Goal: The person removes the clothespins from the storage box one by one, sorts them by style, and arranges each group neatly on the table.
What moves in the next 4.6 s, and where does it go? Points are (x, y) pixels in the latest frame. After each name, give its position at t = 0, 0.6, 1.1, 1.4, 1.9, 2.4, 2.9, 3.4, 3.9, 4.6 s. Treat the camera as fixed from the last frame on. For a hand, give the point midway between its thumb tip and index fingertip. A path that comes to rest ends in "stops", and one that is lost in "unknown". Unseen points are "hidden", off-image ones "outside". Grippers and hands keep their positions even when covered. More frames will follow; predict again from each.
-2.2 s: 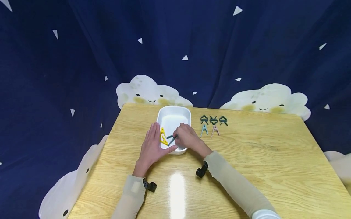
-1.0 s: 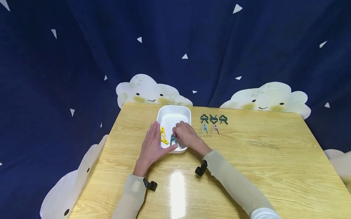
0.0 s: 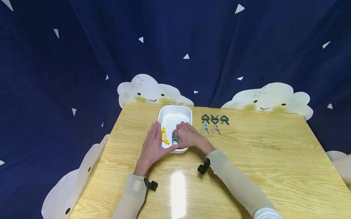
dark teal clothespin: (175, 139) (175, 139) (175, 138) (175, 137) (179, 135) (184, 132) (196, 131) (211, 130) (225, 130) (227, 130)
right hand: (175, 141) (174, 141) (174, 141) (174, 140) (178, 138) (183, 135) (194, 133) (211, 132) (224, 131) (225, 132)

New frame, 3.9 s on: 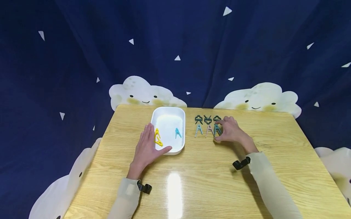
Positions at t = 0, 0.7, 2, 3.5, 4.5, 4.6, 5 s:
right hand: (216, 131) (218, 132) (184, 133) (167, 141) (165, 143) stops

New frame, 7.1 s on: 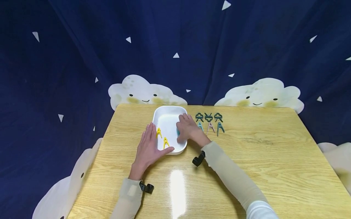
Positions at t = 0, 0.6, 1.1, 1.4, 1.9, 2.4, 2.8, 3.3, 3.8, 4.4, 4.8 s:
bright blue clothespin: (178, 131) (177, 131) (184, 126) (194, 128) (199, 134) (201, 138) stops
right hand: (181, 135) (178, 134) (185, 128) (194, 129) (200, 136) (201, 140) (201, 138) (184, 134) (168, 143) stops

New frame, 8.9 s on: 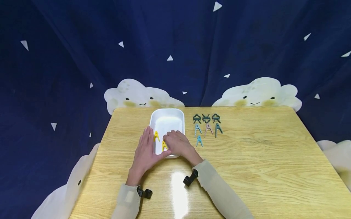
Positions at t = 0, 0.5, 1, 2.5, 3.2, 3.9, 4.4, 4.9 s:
yellow clothespin: (164, 145) (165, 145) (166, 143) (180, 135) (195, 134) (205, 135) (210, 139) (210, 139)
right hand: (167, 147) (167, 149) (168, 146) (180, 136) (194, 134) (205, 136) (210, 140) (210, 141)

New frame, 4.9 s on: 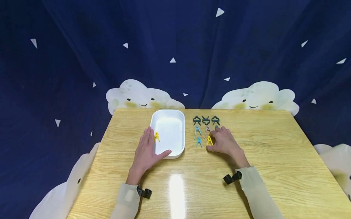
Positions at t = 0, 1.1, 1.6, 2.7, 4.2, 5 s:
right hand: (210, 143) (201, 138) (193, 136) (169, 137) (158, 139) (158, 140)

